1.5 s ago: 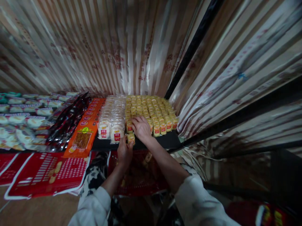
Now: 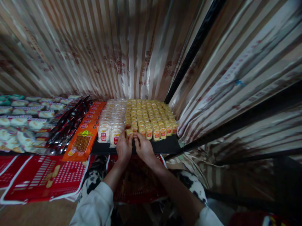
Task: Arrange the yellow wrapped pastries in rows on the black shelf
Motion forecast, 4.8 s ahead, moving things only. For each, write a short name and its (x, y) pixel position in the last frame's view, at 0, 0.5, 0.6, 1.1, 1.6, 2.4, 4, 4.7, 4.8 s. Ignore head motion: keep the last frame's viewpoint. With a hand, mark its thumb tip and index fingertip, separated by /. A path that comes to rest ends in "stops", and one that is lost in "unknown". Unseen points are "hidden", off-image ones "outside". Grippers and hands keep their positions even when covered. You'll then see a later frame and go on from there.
yellow wrapped pastry: hidden hidden hidden hidden hidden hidden (134, 175) (139, 164) (137, 164)
left hand: (130, 136)/(126, 130) (128, 137)/(125, 130) (127, 136)/(125, 131) (128, 138)/(128, 133) (130, 143)/(131, 134) (130, 140)/(132, 132) unknown
right hand: (137, 139)/(132, 133) (134, 145)/(128, 136) (134, 144)/(129, 135) (135, 143)/(133, 133) (134, 145)/(132, 134) (134, 144)/(131, 134) (137, 173)/(137, 169) (144, 162)/(145, 162) (143, 164)/(144, 164)

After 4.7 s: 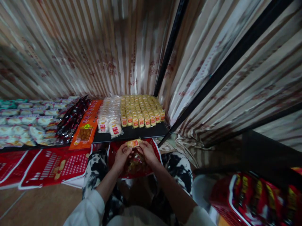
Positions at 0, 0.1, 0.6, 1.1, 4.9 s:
yellow wrapped pastry: (134, 144) (132, 145) (126, 129) (124, 120) (124, 121)
left hand: (133, 147)/(129, 145) (131, 146)/(128, 144) (124, 130)/(124, 124) (128, 123)/(128, 118) (122, 155)/(121, 153)
right hand: (138, 142)/(139, 143) (137, 143)/(138, 144) (137, 135)/(133, 131) (137, 131)/(133, 125) unknown

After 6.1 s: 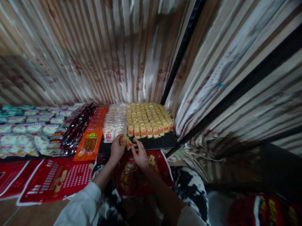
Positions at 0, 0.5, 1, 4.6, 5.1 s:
yellow wrapped pastry: (126, 141) (130, 139) (131, 133) stops
left hand: (125, 140)/(123, 135) (129, 137)/(129, 132) (130, 133)/(132, 128) unknown
right hand: (133, 147)/(133, 139) (136, 145)/(134, 141) (138, 143)/(135, 135) (140, 168)/(138, 166) unknown

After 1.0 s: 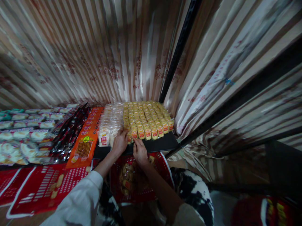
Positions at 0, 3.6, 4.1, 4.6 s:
yellow wrapped pastry: hidden hidden (139, 170) (144, 162)
right hand: (136, 146)/(132, 137) (139, 171)/(137, 169) unknown

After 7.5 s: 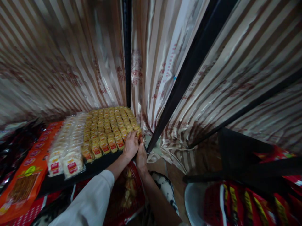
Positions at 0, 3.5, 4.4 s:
left hand: (136, 138)/(138, 132) (112, 184)/(112, 182) (126, 150)/(126, 140)
right hand: (142, 143)/(141, 137) (116, 186)/(114, 176) (132, 152)/(135, 144)

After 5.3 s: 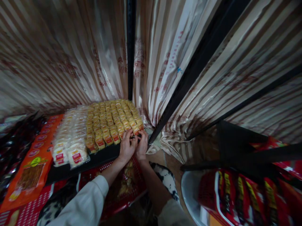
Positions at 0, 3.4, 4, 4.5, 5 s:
yellow wrapped pastry: hidden hidden (105, 147) (106, 141) (107, 139)

